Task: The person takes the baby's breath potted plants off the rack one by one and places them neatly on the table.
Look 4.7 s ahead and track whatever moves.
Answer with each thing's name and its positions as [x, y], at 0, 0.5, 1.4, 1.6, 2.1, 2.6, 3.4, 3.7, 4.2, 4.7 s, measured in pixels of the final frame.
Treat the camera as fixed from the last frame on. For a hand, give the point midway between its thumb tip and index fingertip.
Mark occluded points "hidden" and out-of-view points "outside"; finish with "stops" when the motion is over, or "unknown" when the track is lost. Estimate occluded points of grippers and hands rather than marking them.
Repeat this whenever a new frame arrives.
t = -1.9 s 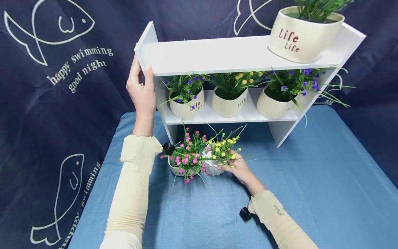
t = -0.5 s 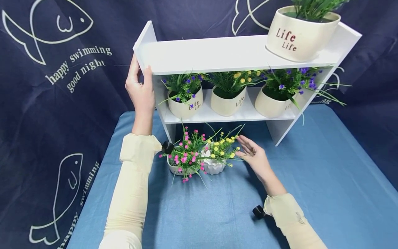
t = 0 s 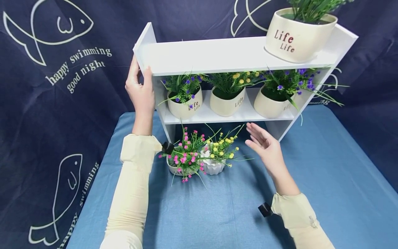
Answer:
right hand: [253, 132] [267, 120] [295, 87] [305, 76] [333, 51] [333, 36] [322, 26] [311, 27] [310, 30] [305, 33]

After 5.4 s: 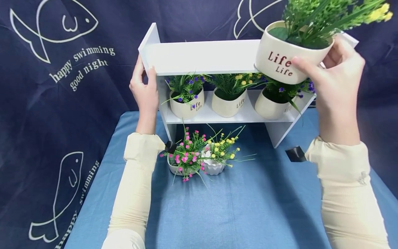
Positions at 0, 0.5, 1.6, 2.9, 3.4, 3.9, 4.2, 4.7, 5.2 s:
yellow baby's breath in cream oval Life pot: [298, 40] [303, 52] [301, 85] [282, 124] [278, 132] [273, 139] [271, 142] [264, 147] [256, 152]
right hand: [306, 47] [314, 62] [309, 101] [292, 136] [289, 144] unknown

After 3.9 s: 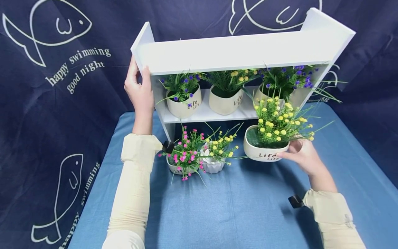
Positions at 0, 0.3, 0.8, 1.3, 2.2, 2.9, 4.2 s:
yellow baby's breath in cream oval Life pot: [271, 135] [269, 139] [263, 144] [255, 149] [249, 150] [246, 149] [245, 149]

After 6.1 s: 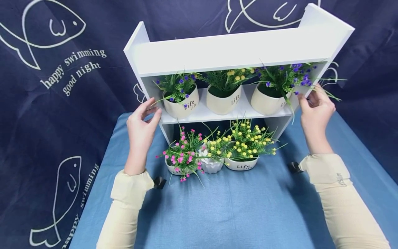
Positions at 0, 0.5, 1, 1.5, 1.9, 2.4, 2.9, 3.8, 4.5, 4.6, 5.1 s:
purple baby's breath in cream Life pot: [180, 95] [180, 95] [181, 96] [181, 95] [181, 95] [181, 96] [183, 97] [183, 105] [190, 114] [192, 116] [204, 126]
left hand: [160, 104] [170, 103] [175, 98] [181, 95] [185, 103] [186, 107] [185, 107] [181, 107] [186, 119] [189, 123] [196, 134]

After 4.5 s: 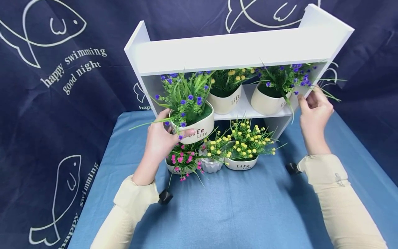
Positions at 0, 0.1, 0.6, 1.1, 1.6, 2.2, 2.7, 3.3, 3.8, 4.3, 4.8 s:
purple baby's breath in cream Life pot: [190, 113] [192, 115] [204, 125] [230, 146] [249, 166] [256, 179] stops
left hand: [186, 118] [189, 122] [197, 133] [224, 155] [238, 174] [248, 184] [248, 184] [247, 183] [246, 182] stops

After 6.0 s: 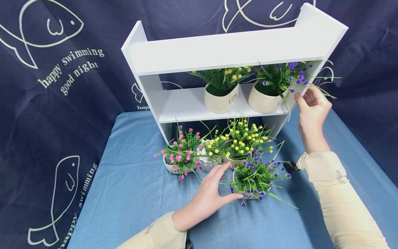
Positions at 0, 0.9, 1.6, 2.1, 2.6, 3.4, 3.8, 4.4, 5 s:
left hand: [241, 179] [238, 155] [226, 121] [218, 102] [218, 91] [221, 88] [222, 89] [221, 92] [217, 99]

